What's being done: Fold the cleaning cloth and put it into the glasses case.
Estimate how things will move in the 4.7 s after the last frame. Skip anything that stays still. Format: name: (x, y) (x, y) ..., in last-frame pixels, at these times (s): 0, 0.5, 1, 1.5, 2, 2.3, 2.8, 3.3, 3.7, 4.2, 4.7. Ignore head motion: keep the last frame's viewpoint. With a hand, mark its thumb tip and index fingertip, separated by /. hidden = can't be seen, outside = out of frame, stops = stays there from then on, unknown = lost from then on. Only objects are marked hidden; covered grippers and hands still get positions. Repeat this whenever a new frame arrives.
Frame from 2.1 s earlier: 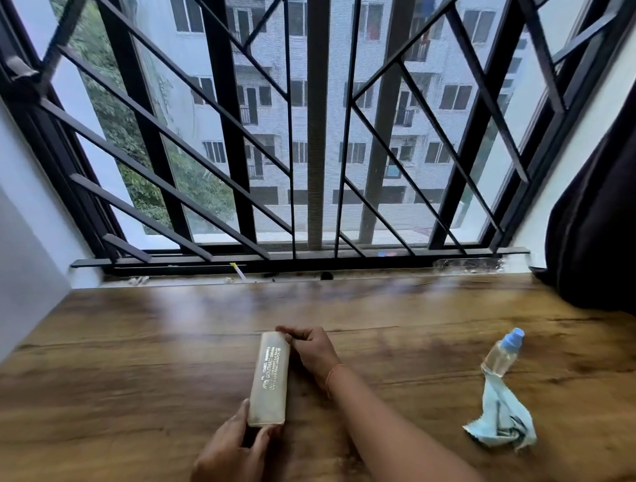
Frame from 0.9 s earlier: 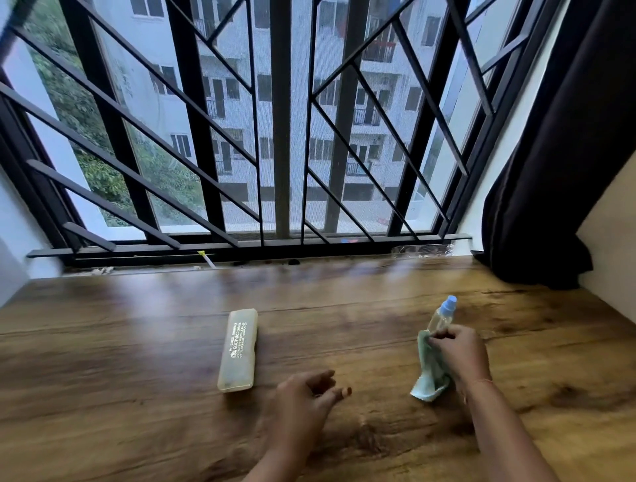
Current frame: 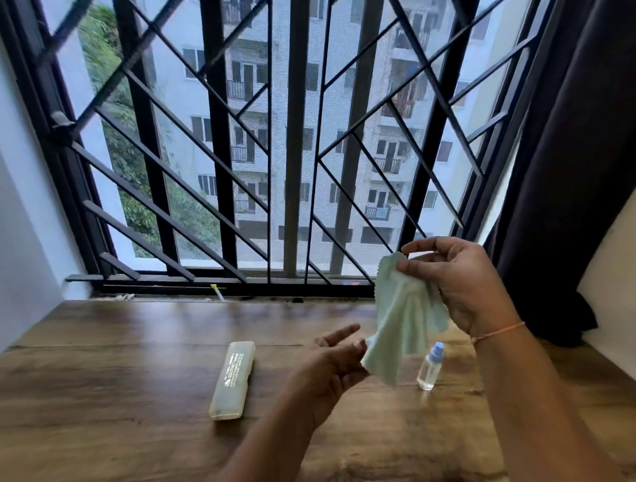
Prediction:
light green cleaning cloth: (402, 316) (396, 307) (369, 315) (364, 308) (364, 300) (367, 303) (356, 326) (362, 326) (353, 342) (366, 346) (372, 345)
left hand: (366, 347)/(361, 332) (364, 347)/(360, 330) (322, 302)/(318, 289) (320, 290)/(314, 275) (316, 277)/(320, 281) (321, 274)/(317, 295) (337, 295)/(335, 321) (356, 309)/(365, 320) (319, 304)/(324, 304) (348, 353)/(338, 331) (346, 349)/(348, 313)
right hand: (397, 268)/(403, 254) (396, 271)/(396, 260) (406, 290)/(407, 284) (405, 301)/(405, 286) (407, 291)/(407, 286) (406, 288)/(406, 284) (366, 308)/(368, 289) (345, 327)/(352, 286) (362, 342)/(366, 304) (381, 348)/(374, 320) (388, 349)/(378, 310)

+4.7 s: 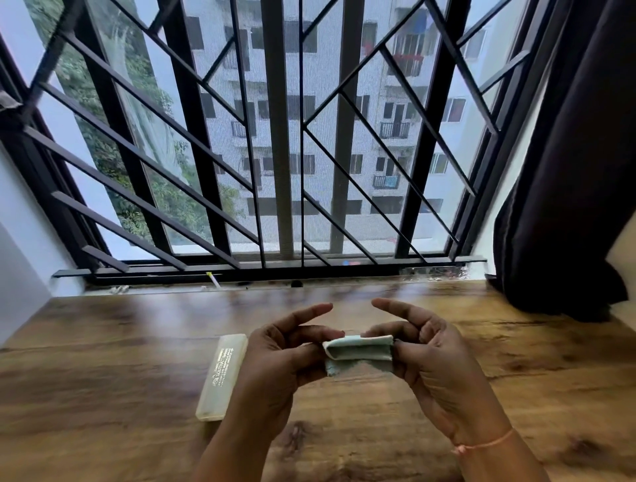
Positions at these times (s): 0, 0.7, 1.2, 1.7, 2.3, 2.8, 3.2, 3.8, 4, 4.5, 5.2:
translucent plastic glasses case: (221, 377) (221, 377) (221, 377) (221, 377) (225, 373) (313, 364) (308, 361) (315, 359) (309, 357) (317, 356) (299, 352)
light green cleaning cloth: (359, 354) (340, 396) (334, 412) (321, 415) (323, 414) (329, 414) (329, 414) (329, 414) (329, 414) (324, 416) (318, 354)
left hand: (330, 356)/(333, 312) (321, 401)/(324, 363) (321, 419)/(322, 389) (299, 408)/(285, 376) (247, 407)/(185, 373) (296, 387)/(270, 324) (295, 386)/(264, 325) (296, 378)/(258, 323) (296, 379)/(259, 322) (297, 381)/(263, 323) (301, 380)/(266, 322)
right hand: (381, 352)/(369, 306) (362, 402)/(355, 367) (356, 408)/(346, 387) (330, 424)/(329, 406) (337, 419)/(339, 391) (336, 387)/(339, 363) (331, 387)/(325, 360) (329, 331)/(328, 324) (329, 370)/(323, 366) (331, 399)/(324, 393) (330, 361)/(326, 358)

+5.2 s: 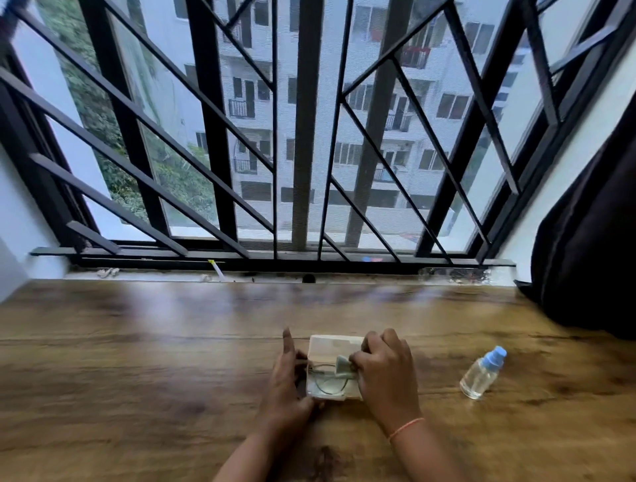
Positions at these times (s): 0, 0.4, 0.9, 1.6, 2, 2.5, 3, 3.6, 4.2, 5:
translucent plastic glasses case: (334, 369) (336, 370) (352, 373) (347, 365) (344, 367) (343, 367) (343, 368) (263, 360) (236, 373) (227, 371)
left hand: (325, 395)/(285, 326) (323, 395)/(286, 327) (319, 395)/(307, 341) (309, 384)/(312, 351) (310, 374)/(303, 347) (309, 372)/(313, 359) (308, 376)/(311, 358) (262, 415)/(233, 391) (248, 427)/(214, 413) (434, 397)/(434, 370)
right hand: (359, 375)/(356, 371) (358, 358)/(350, 356) (400, 354)/(385, 363) (388, 363)/(384, 356) (374, 372)/(377, 362) (372, 374)/(376, 364) (372, 375)/(379, 368) (285, 333)/(291, 327) (259, 356)/(259, 337) (473, 399)/(494, 398)

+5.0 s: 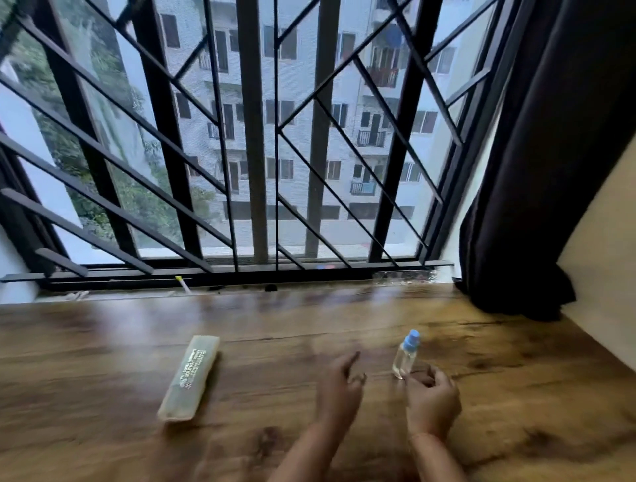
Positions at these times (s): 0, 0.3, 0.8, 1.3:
small clear spray bottle with blue cap: (405, 355) (408, 354) (327, 321) (236, 302)
left hand: (361, 376)/(363, 353) (404, 377)/(416, 365) (328, 345)/(332, 333) (239, 326)/(248, 307)
right hand: (399, 376)/(416, 375) (408, 370)/(409, 377) (330, 332)/(329, 323) (236, 308)/(234, 308)

